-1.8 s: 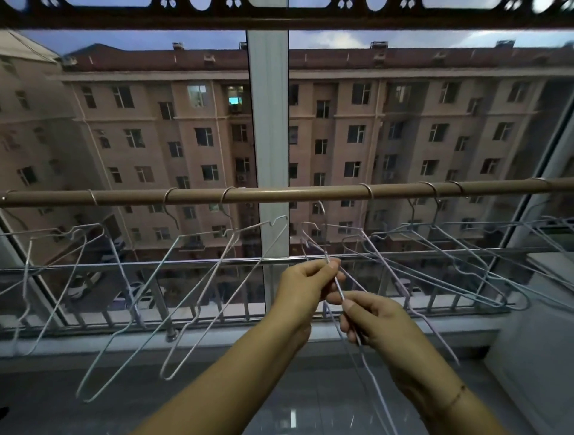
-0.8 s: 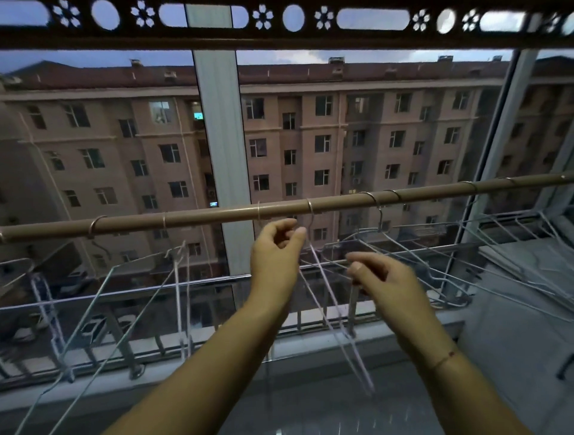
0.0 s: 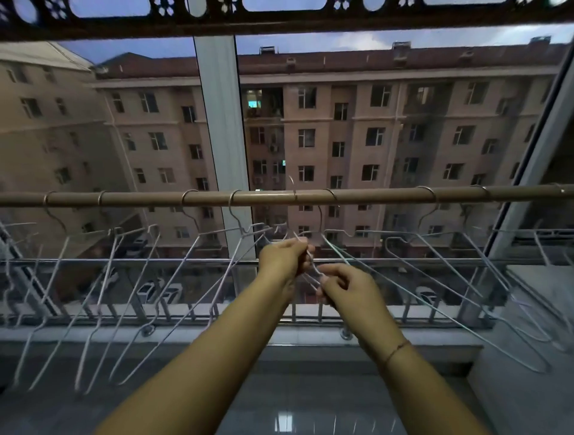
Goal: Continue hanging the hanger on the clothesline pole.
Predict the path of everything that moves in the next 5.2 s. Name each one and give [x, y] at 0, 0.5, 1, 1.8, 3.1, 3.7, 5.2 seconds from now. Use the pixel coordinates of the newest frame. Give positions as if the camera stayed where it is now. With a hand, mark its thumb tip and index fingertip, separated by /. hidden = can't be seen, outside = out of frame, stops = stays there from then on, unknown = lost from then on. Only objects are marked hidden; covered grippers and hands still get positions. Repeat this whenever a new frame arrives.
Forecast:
gray-blue wire hanger: [303, 265] [293, 292] [281, 315] [287, 301] [322, 292] [299, 275] [290, 269]
left hand: [305, 241]/[314, 245] [297, 270]/[306, 268] [272, 312]/[288, 307] [254, 321]/[269, 328] [311, 262]/[319, 268] [298, 245]/[304, 252] [343, 235]/[353, 237]
right hand: [325, 275]/[315, 266] [319, 279]/[308, 275] [308, 295]/[303, 276] [328, 291]/[326, 266] [332, 288]/[315, 298] [297, 261]/[281, 268] [366, 251]/[350, 261]

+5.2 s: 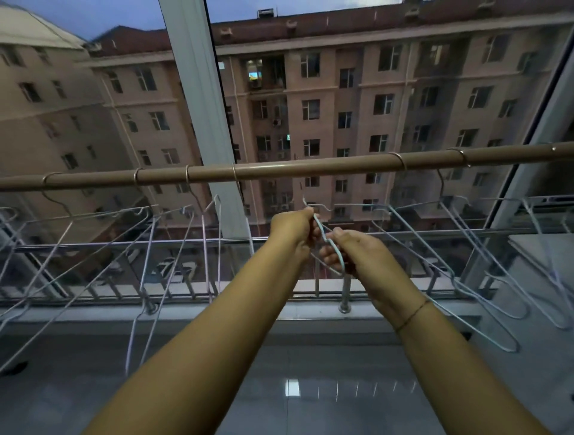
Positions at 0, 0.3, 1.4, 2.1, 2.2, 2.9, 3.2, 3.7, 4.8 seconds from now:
pale green wire hanger: [327, 244] [321, 277] [364, 273] [345, 255] [342, 258] [363, 263] stops
white wire hanger: [430, 269] [430, 269] [430, 269] [430, 269] [430, 269] [430, 269] [466, 254] [445, 264] [451, 321]
left hand: [313, 211]/[322, 213] [326, 258]/[337, 260] [341, 263]/[334, 252] [340, 226]/[348, 229] [338, 229]/[348, 235] [450, 199]/[435, 181] [472, 212]/[491, 214] [457, 219]/[445, 212] [444, 271]/[450, 265]
right hand: [334, 228]/[317, 239] [342, 249]/[333, 247] [379, 283]/[360, 289] [347, 250]/[328, 255] [342, 255]/[323, 260] [481, 245]/[477, 234] [482, 253]/[474, 256] [480, 238]/[461, 241] [506, 298]/[501, 308]

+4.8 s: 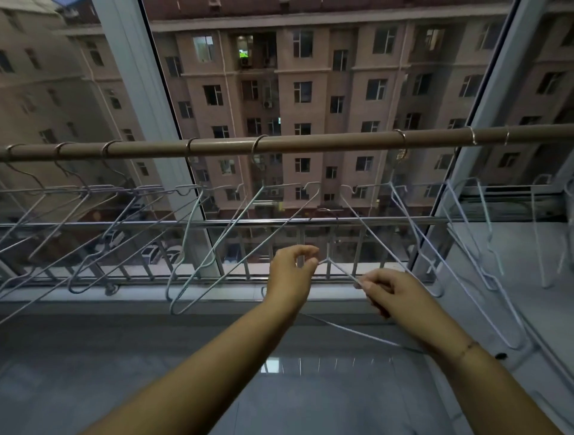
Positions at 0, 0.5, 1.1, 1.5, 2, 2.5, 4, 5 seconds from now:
white wire hanger: [336, 300] [365, 251] [344, 246] [329, 233] stops
lavender wire hanger: [471, 251] [471, 251] [471, 251] [471, 251] [435, 229] [430, 239] [419, 315] [470, 266]
left hand: [316, 254]/[323, 249] [364, 201]/[370, 213] [342, 198]/[338, 197] [391, 171]/[395, 159] [479, 195]/[477, 194] [461, 187]/[462, 190] [426, 284]/[422, 279] [498, 185]/[508, 194]
right hand: [362, 279]/[354, 288] [366, 226]/[352, 222] [346, 220]/[333, 218] [445, 210]/[435, 196] [516, 228]/[506, 211] [500, 224]/[486, 225] [481, 288]/[471, 297] [503, 200]/[483, 191]

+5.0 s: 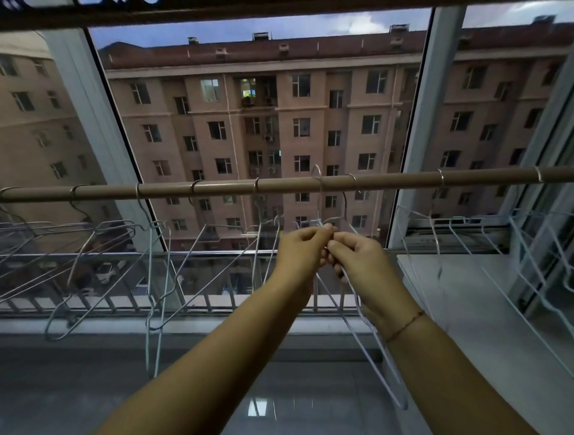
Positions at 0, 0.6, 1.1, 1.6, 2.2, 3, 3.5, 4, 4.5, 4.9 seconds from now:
lavender wire hanger: [354, 300] [343, 290] [311, 273] stops
pale blue wire hanger: [359, 247] [359, 247] [359, 247] [352, 258] [351, 269] [376, 275] [413, 308] [459, 280] [409, 265] [401, 256]
left hand: [328, 225]/[342, 233] [309, 223]/[300, 217] [365, 215]/[359, 198] [358, 229]/[329, 211] [349, 231]/[351, 223] [375, 265]/[388, 263] [389, 298]/[399, 297] [437, 239]/[443, 249] [401, 217]/[397, 216] [400, 222]/[385, 210]
right hand: [330, 239]/[318, 231] [335, 246]/[331, 231] [369, 239]/[365, 228] [354, 255]/[339, 264] [349, 257]/[334, 258] [398, 263]/[391, 261] [432, 297]/[421, 293] [466, 273]/[449, 277] [409, 232]/[391, 240] [414, 250]/[399, 243]

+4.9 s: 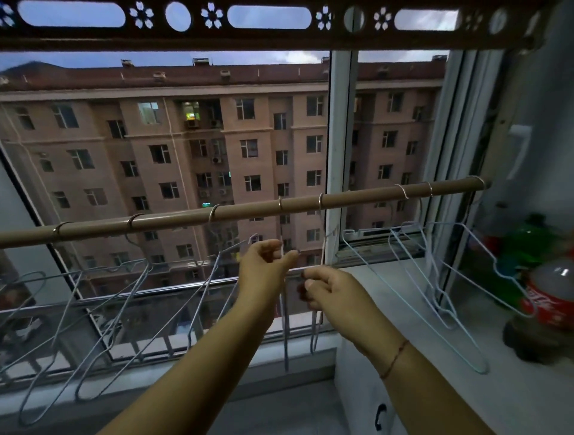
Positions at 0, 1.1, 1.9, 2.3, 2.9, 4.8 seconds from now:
light blue wire hanger: [413, 291] [411, 291] [375, 281] [378, 316] [425, 353] [475, 273]
pale lavender wire hanger: [426, 269] [426, 269] [426, 269] [426, 269] [426, 269] [446, 261]
left hand: [294, 249]/[282, 237] [390, 249]/[377, 227] [374, 264]/[373, 262] [359, 309]/[375, 308] [394, 320]/[388, 312] [437, 248]/[433, 249]
right hand: [306, 277]/[295, 271] [405, 267]/[405, 244] [384, 266]/[375, 268] [389, 305]/[382, 279] [445, 350]/[428, 354] [455, 266]/[442, 262]

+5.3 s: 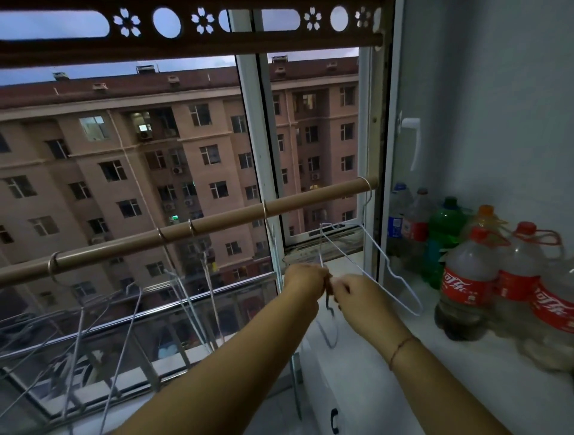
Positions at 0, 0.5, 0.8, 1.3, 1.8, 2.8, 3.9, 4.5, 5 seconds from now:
pale blue wire hanger: [188, 309] [188, 309] [188, 309] [188, 309] [188, 309] [188, 309] [188, 309] [188, 309] [136, 355]
light blue wire hanger: [283, 305] [283, 305] [283, 305] [283, 305] [305, 300] [317, 307] [294, 328] [194, 327] [194, 327]
pale lavender wire hanger: [327, 296] [375, 359] [373, 325] [348, 260] [338, 273] [344, 275] stops
left hand: [327, 273]/[325, 274] [341, 327]/[357, 333] [342, 287]/[352, 283] [325, 248]/[312, 224] [290, 271]/[290, 261] [302, 270]/[314, 274] [282, 277]/[296, 281] [142, 298]/[135, 282] [153, 325]/[161, 319]
right hand: [335, 275]/[331, 293] [401, 343]/[392, 346] [418, 318]/[398, 322] [372, 254]/[358, 245] [349, 258]/[339, 256] [381, 245]/[374, 254] [346, 251]/[345, 260] [223, 292]/[224, 279] [189, 300]/[185, 312]

